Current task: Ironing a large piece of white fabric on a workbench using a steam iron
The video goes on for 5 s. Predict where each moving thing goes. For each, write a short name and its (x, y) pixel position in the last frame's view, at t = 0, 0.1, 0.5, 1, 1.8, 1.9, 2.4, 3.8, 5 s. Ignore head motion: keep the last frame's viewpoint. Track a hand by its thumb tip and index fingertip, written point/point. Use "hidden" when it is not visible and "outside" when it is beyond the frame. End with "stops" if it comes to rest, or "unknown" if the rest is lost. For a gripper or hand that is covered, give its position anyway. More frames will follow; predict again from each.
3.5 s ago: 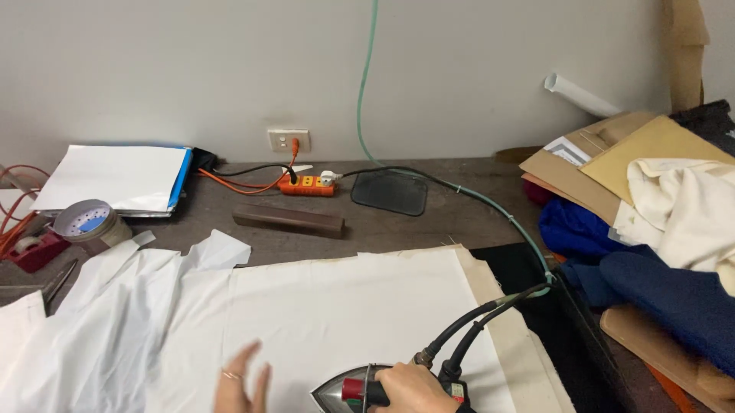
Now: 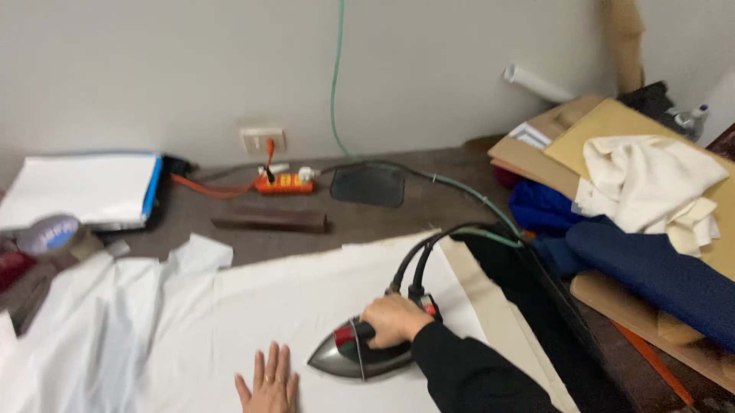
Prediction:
steam iron: (370, 346) (370, 348) (378, 333) (441, 274) (361, 287) (334, 293) (283, 313) (422, 299) (253, 314)
left hand: (279, 376)/(277, 348) (298, 377)/(285, 347) (298, 381)/(284, 348) (336, 321)/(322, 291) unknown
right hand: (372, 342)/(374, 333) (371, 343)/(376, 333) (385, 330)/(384, 317) (446, 268)/(442, 263) (368, 285)/(370, 278) (339, 293)/(340, 285) (287, 307)/(290, 300) (429, 293)/(430, 289) (258, 301)/(261, 297)

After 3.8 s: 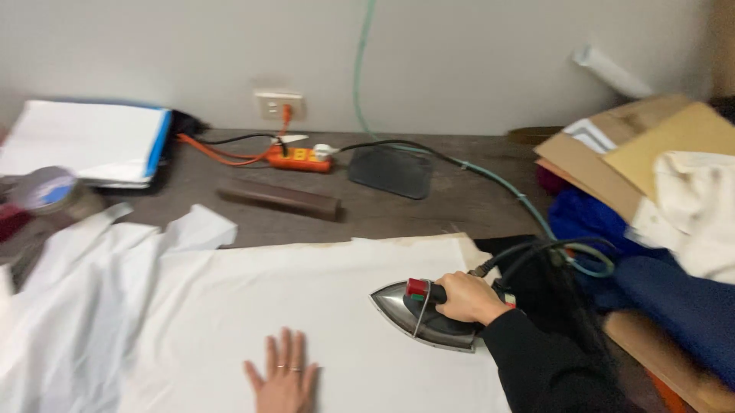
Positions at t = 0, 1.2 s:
steam iron: (432, 312) (247, 302)
left hand: (314, 365)/(296, 333) (229, 403)/(206, 374)
right hand: (441, 307)/(442, 301) (253, 289)/(257, 285)

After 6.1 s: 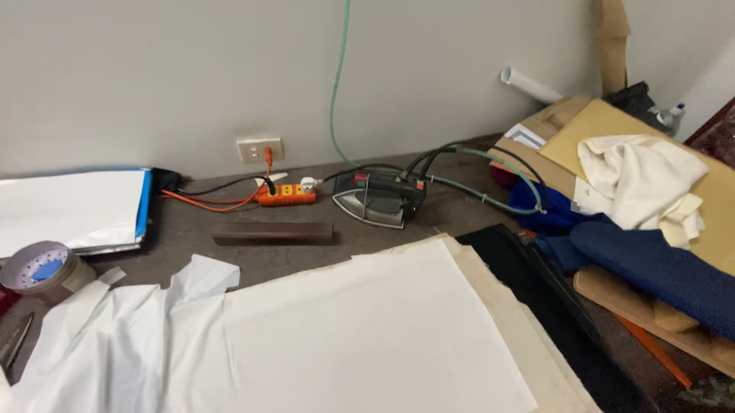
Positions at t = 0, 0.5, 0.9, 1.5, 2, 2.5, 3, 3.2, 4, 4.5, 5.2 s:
large white fabric: (235, 350) (235, 350) (235, 350) (247, 399) (246, 400) outside outside outside outside (252, 407) outside

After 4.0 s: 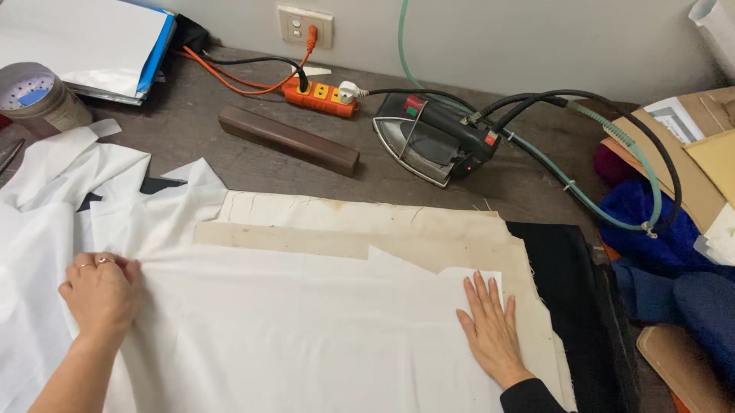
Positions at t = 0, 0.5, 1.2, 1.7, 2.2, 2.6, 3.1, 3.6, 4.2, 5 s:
steam iron: (432, 139) (432, 139) (432, 139) (427, 144) (457, 258) (481, 383) (458, 397) (412, 411) (348, 411) (290, 401)
large white fabric: (195, 321) (215, 315) (202, 326) stops
left hand: (126, 264)/(114, 271) (340, 344)/(341, 301) (207, 317)/(185, 283) (209, 322)/(186, 286) (208, 318)/(188, 284) (221, 319)/(202, 286) (237, 350)/(232, 306) (217, 345)/(212, 303) (214, 344)/(212, 303) (201, 343)/(202, 304)
right hand: (461, 313)/(466, 279) (367, 356)/(370, 314) (485, 186)/(498, 149) (413, 128)/(430, 132) (465, 255)/(441, 230) (494, 400)/(490, 379) (469, 412)/(479, 411) outside outside/(356, 412) outside/(303, 409)

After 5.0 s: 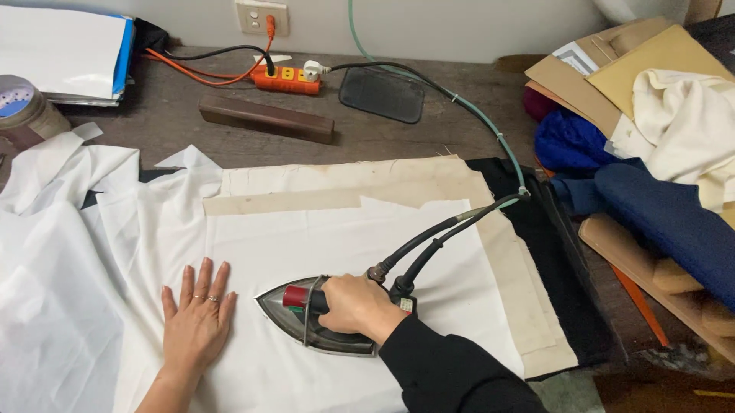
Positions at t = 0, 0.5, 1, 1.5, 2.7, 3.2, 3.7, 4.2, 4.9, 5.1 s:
steam iron: (326, 313) (442, 291) (493, 291) (432, 297) (241, 307) (302, 286) (430, 245) (458, 236) (457, 223) (455, 237)
left hand: (232, 297)/(225, 265) (233, 298)/(225, 265) (268, 297)/(256, 265) (325, 320)/(313, 282) (161, 331)/(153, 303) (167, 331)/(152, 303) (299, 263)/(285, 237) (330, 254)/(315, 222) stops
right hand: (333, 319)/(339, 313) (447, 292)/(452, 287) (501, 292)/(502, 291) (440, 300)/(450, 298) (261, 304)/(261, 299) (309, 286)/(314, 276) (437, 246)/(440, 240) (465, 237)/(468, 225) (463, 223)/(466, 221) (466, 239)/(469, 235)

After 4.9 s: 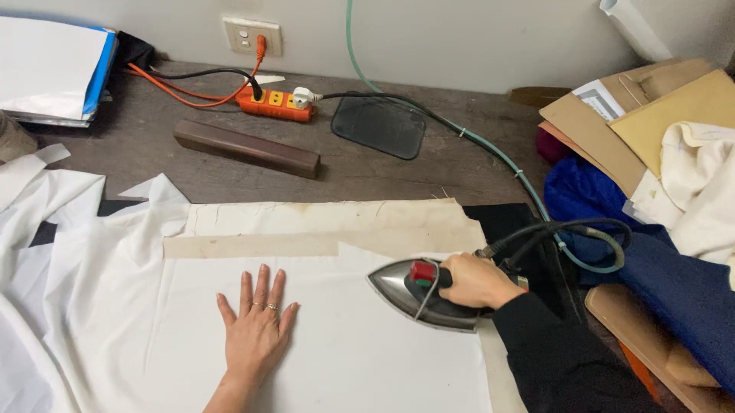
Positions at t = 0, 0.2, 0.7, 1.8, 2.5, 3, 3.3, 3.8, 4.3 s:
steam iron: (436, 293) (433, 309) (363, 277) (252, 291) (213, 293) (226, 342) (199, 311) (206, 316) (343, 331)
left hand: (295, 308)/(280, 272) (297, 307)/(281, 272) (275, 313)/(259, 279) (167, 322)/(149, 287) (133, 324)/(120, 295) (124, 328)/(107, 296) (121, 329)/(104, 298) (136, 329)/(130, 302) (209, 310)/(195, 274)
right hand: (445, 291)/(449, 287) (446, 311)/(451, 306) (366, 267)/(376, 264) (252, 282)/(259, 277) (213, 279)/(225, 270) (229, 341)/(245, 330) (197, 297)/(216, 287) (205, 307)/(220, 291) (341, 329)/(356, 319)

